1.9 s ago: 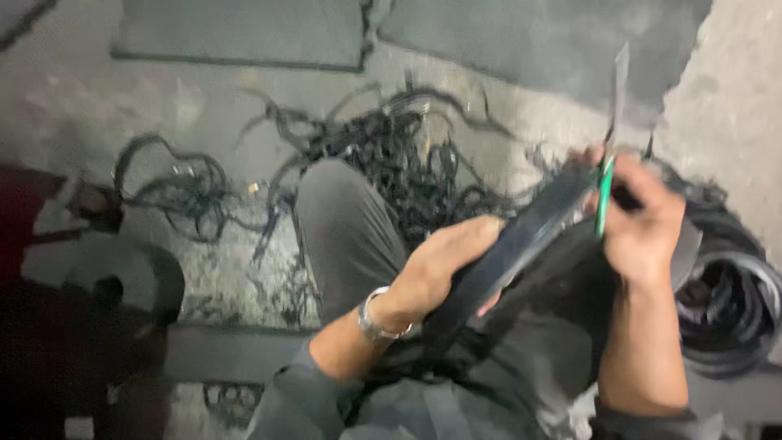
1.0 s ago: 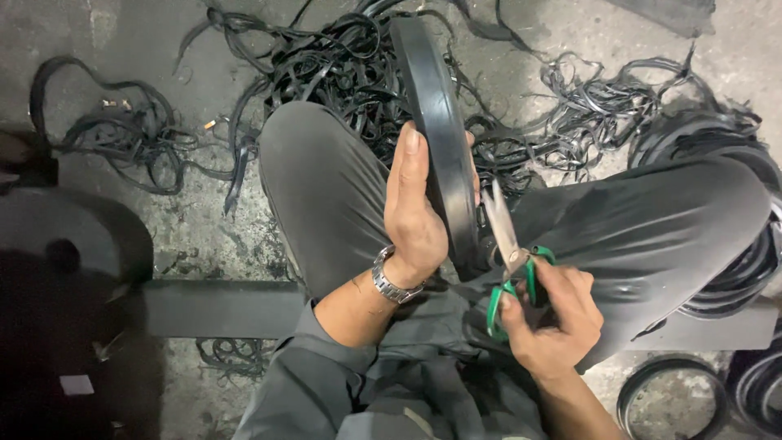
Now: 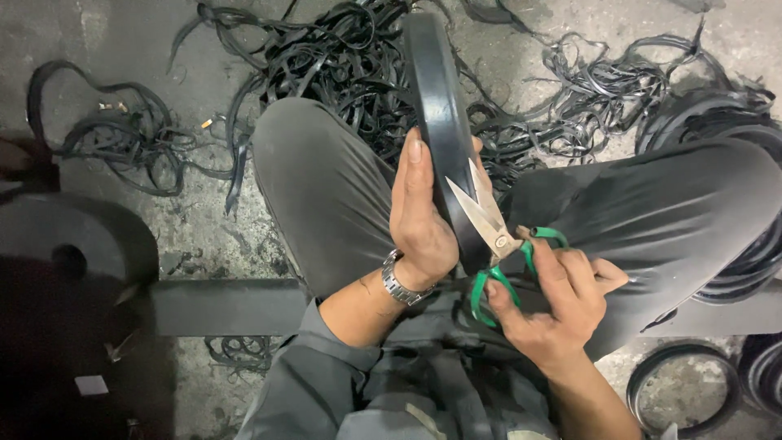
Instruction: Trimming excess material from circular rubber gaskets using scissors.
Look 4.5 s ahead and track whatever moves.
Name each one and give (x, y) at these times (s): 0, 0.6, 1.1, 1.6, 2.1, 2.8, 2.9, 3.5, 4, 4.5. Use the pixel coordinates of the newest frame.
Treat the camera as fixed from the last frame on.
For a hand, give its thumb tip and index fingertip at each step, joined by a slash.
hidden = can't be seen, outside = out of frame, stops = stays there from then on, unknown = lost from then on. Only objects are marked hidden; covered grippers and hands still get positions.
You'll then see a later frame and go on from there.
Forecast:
green-handled scissors: (503, 246) (500, 247) (556, 232) (550, 248) (496, 283) (533, 257) (538, 249) (532, 229) (535, 227) (541, 228)
black rubber ring gasket: (445, 143) (438, 143) (451, 131) (489, 138) (465, 130) (487, 143) (487, 146) (424, 130) (483, 139) (471, 134)
left hand: (407, 146)/(464, 136) (402, 142)/(464, 135) (384, 117)/(457, 126) (367, 99)/(423, 120) (360, 93)/(420, 114) (367, 111)/(420, 148) (366, 111)/(422, 151) (447, 154)/(478, 125) (492, 182)/(509, 138) (491, 188)/(505, 144)
right hand: (484, 281)/(532, 241) (486, 284)/(529, 246) (537, 271)/(564, 230) (536, 284)/(574, 239) (492, 310)/(532, 269) (515, 290)/(555, 248) (518, 284)/(558, 245) (517, 280)/(550, 234) (520, 268)/(576, 229) (531, 272)/(570, 236)

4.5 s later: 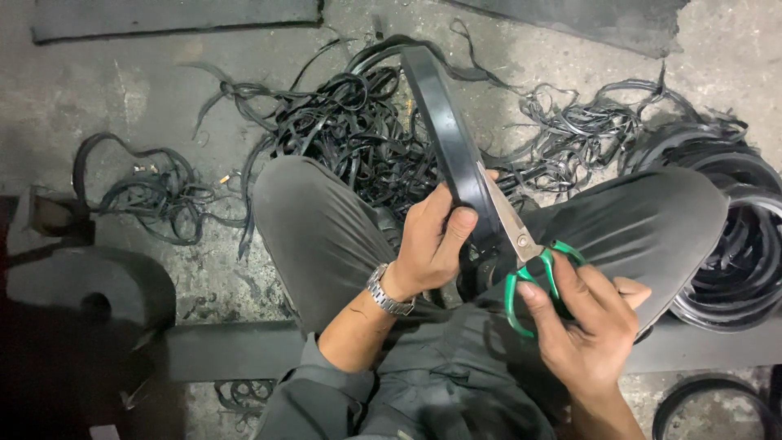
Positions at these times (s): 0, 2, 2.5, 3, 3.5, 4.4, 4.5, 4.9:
green-handled scissors: (525, 247) hidden (623, 218) (598, 370) outside (643, 269) (621, 255) (615, 222)
black rubber ring gasket: (452, 165) (466, 220) (494, 183) (471, 234) outside outside stops
black rubber ring gasket: (727, 259) (727, 259) (727, 259) (727, 259) (727, 259) (727, 259) (727, 259) (713, 250)
left hand: (470, 209)/(483, 172) (329, 191)/(330, 161) (366, 152)/(332, 116) (434, 88)/(392, 90) (459, 81)/(447, 66) (309, 88)/(296, 84) (326, 104)/(312, 100) (367, 155)/(352, 145)

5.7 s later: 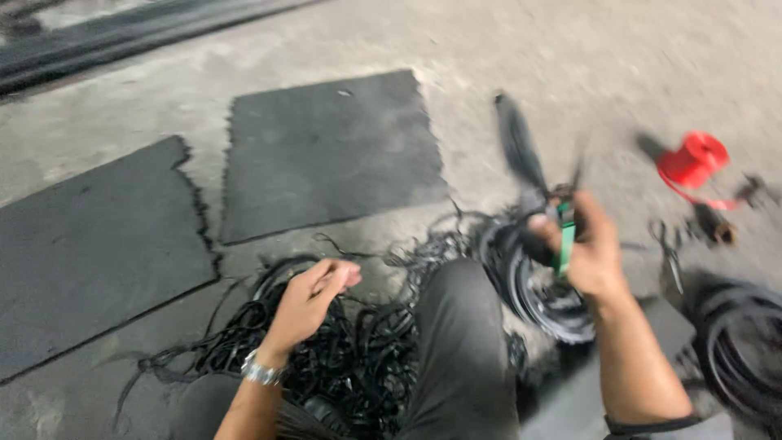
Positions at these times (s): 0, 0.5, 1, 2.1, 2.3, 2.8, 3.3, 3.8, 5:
green-handled scissors: (567, 214) (334, 284) (364, 256) (669, 198) (607, 191) (434, 222) (389, 250) (406, 230) (380, 218)
black rubber ring gasket: (532, 183) (287, 292) (343, 299) (153, 299) (234, 334) (265, 306) (340, 304) (341, 310) (342, 271)
long black rubber trim strip: hidden hidden hidden (585, 235) (538, 246) (396, 232) (359, 218) (359, 207) hidden
left hand: (340, 272)/(353, 269) (243, 243)/(277, 239) (362, 271)/(351, 263) (77, 329)/(117, 340) (177, 293)/(205, 316) (229, 270)/(256, 280) (356, 291)/(339, 277) (374, 287)/(355, 279) (313, 275)/(322, 262)
right hand: (533, 225)/(550, 208) (324, 302)/(336, 285) (348, 267)/(365, 264) (649, 191)/(651, 195) (593, 197)/(605, 204) (411, 238)/(415, 226) (367, 253)/(383, 254) (380, 243)/(395, 250) (358, 219)/(356, 225)

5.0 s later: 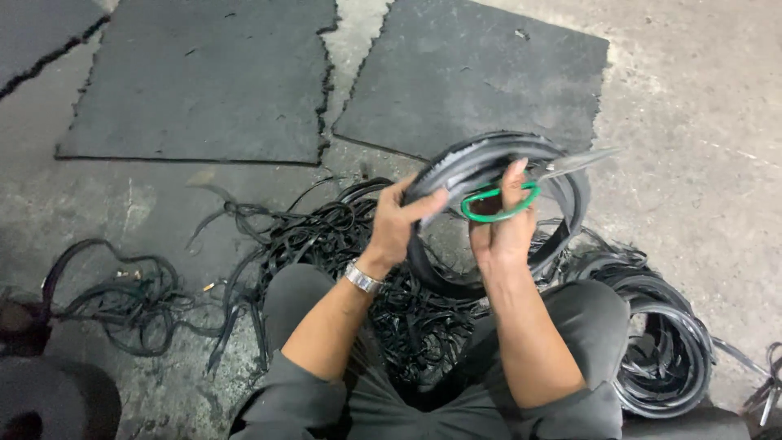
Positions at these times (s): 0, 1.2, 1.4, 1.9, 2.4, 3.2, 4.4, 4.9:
green-handled scissors: (538, 178) (697, 285) (719, 299) (611, 187) (553, 153) (523, 173) (675, 175) (635, 179)
black rubber ring gasket: (495, 214) (378, 171) (339, 117) (378, 149) (441, 193) (471, 176) (532, 188) (523, 215)
left hand: (442, 197)/(447, 187) (255, 113)/(279, 131) (255, 120)/(273, 132) (280, 131)/(299, 139) (389, 137)/(373, 125) (485, 208)/(487, 220) unknown

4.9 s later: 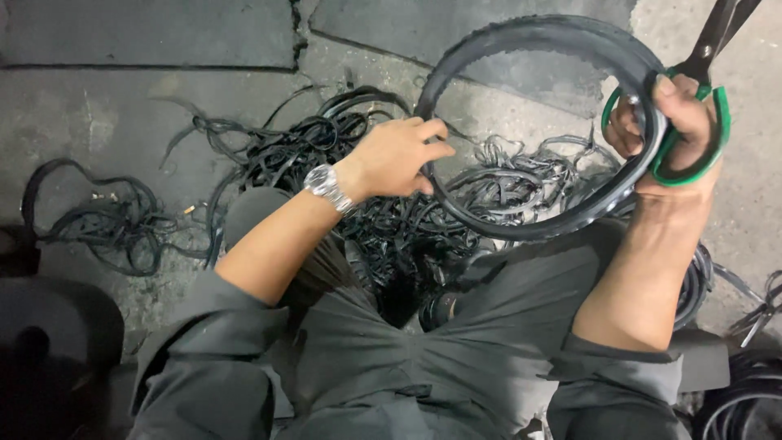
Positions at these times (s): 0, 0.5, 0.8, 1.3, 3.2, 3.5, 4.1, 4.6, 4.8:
green-handled scissors: (694, 73) (721, 52) (660, 87) (680, 91) (707, 85) (669, 79) (581, 87) (500, 120) (505, 88)
black rubber ring gasket: (540, 128) (555, 146) (548, 165) (542, 140) (561, 132) (528, 137) (492, 154) (386, 204) (429, 225)
left hand: (432, 188)/(444, 157) (445, 207)/(442, 201) (461, 218)/(458, 215) (443, 130)/(446, 142) unknown
right hand: (667, 94)/(648, 132) (762, 55)/(664, 66) (699, 47)/(649, 63) (671, 78)/(648, 93) (652, 130)/(666, 126) (618, 131)/(641, 124) (519, 138)/(548, 106) (462, 134)/(485, 130) (488, 90)/(483, 95)

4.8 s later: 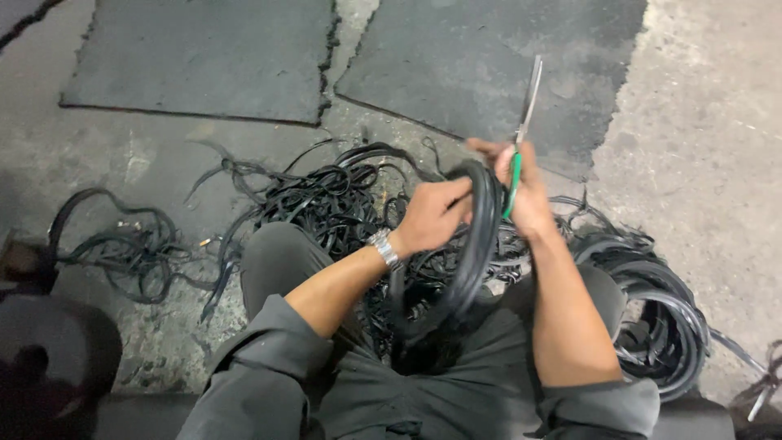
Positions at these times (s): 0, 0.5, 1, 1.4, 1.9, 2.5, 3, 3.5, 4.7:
green-handled scissors: (518, 147) (567, 148) (718, 149) (721, 156) (604, 154) (541, 162) (577, 185) (573, 244) (527, 250)
black rubber ring gasket: (446, 263) (508, 208) (561, 202) (560, 202) (488, 210) (442, 229) (472, 222) (476, 225) (467, 222)
left hand: (472, 194)/(473, 194) (508, 268)/(503, 261) (377, 348)/(371, 340) (381, 207)/(391, 188) (496, 230)/(497, 208) (455, 212)/(468, 202) (468, 212)/(492, 205) (494, 231)/(502, 220) (499, 236)/(493, 223)
right hand: (504, 148)/(499, 152) (543, 161)/(540, 164) (715, 185)/(706, 172) (737, 191)/(728, 159) (606, 159)/(569, 166) (520, 162)/(543, 170) (540, 188)/(559, 199) (534, 246)/(536, 243) (510, 243)/(534, 251)

